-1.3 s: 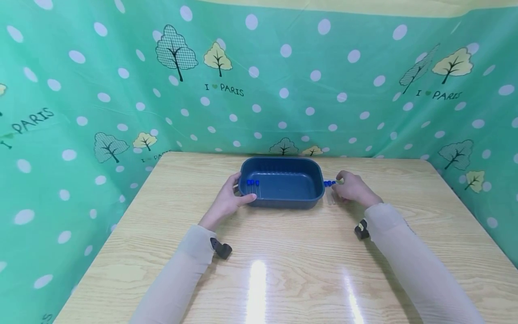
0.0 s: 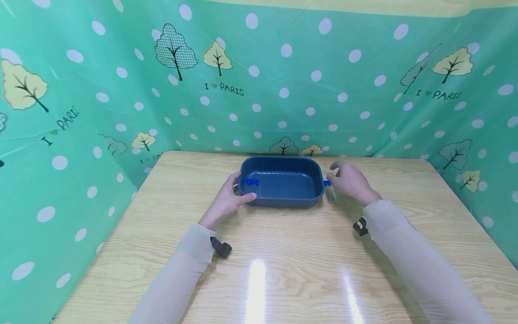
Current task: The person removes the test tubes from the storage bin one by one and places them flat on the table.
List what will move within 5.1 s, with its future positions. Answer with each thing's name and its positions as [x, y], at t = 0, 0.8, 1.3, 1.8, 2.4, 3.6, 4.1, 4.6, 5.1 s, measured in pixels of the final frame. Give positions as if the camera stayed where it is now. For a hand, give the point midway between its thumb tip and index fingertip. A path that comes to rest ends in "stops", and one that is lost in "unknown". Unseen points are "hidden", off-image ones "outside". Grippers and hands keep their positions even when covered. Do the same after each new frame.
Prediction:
right hand: [328, 172] [314, 168] [304, 167] [293, 170] [284, 172] [268, 176] [262, 179] [258, 180] [255, 181]

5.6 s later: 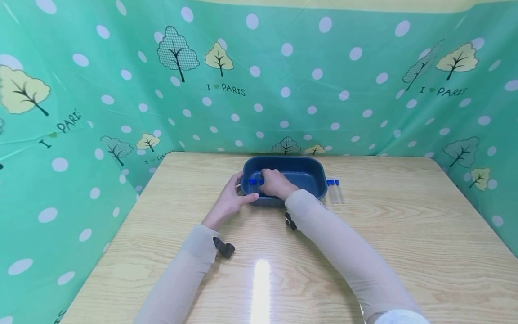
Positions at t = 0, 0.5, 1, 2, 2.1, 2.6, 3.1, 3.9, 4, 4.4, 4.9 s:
clear test tube with blue cap: [261, 188] [262, 188] [262, 187] [266, 180] [267, 179] [268, 174] [269, 174] [275, 177] [276, 176] [281, 179] [288, 180]
right hand: [257, 182] [258, 185] [257, 186] [258, 175] [259, 175] [260, 171] [261, 171] [269, 175] [270, 175] [276, 177] [282, 178]

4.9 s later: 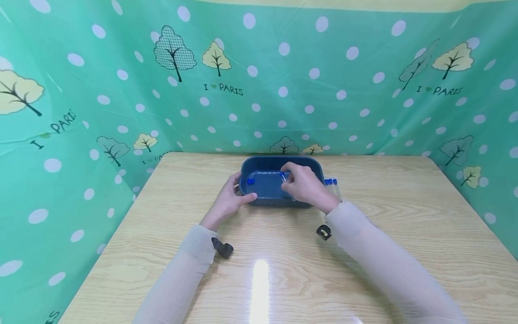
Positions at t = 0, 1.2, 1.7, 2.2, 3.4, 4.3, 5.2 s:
clear test tube with blue cap: [286, 180] [301, 183] [312, 183] [322, 184] [338, 181] [342, 184] [344, 186]
right hand: [280, 178] [297, 181] [307, 182] [318, 181] [334, 179] [338, 180] [341, 181]

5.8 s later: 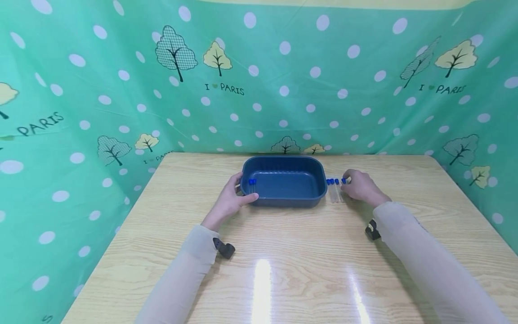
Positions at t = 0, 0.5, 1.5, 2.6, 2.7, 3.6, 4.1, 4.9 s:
right hand: [343, 182] [343, 183] [343, 182] [345, 181] [345, 182] [343, 179] [335, 177] [314, 175]

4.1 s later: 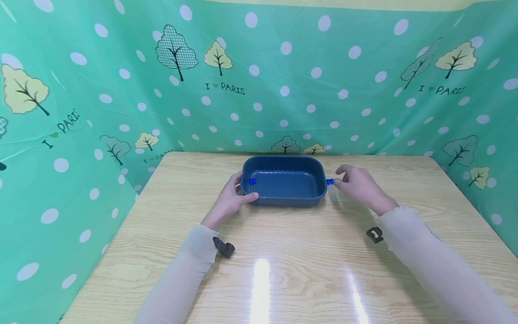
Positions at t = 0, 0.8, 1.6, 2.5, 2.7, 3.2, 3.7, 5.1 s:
right hand: [335, 177] [314, 175] [297, 174] [281, 175] [277, 175] [268, 177] [260, 176] [252, 180]

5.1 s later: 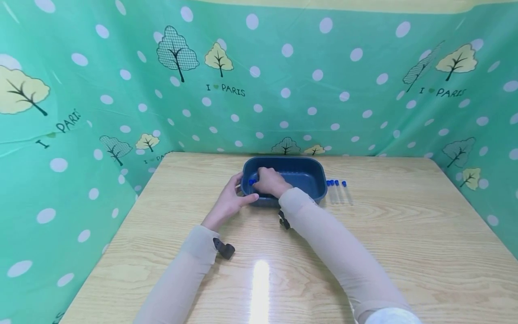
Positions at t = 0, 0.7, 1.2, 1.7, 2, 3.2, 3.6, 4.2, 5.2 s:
clear test tube with blue cap: [255, 186] [256, 186] [257, 186] [259, 186] [260, 186] [266, 182] [270, 178] [276, 176] [288, 180]
right hand: [252, 181] [253, 184] [253, 184] [255, 184] [256, 182] [261, 177] [264, 176] [270, 175] [281, 176]

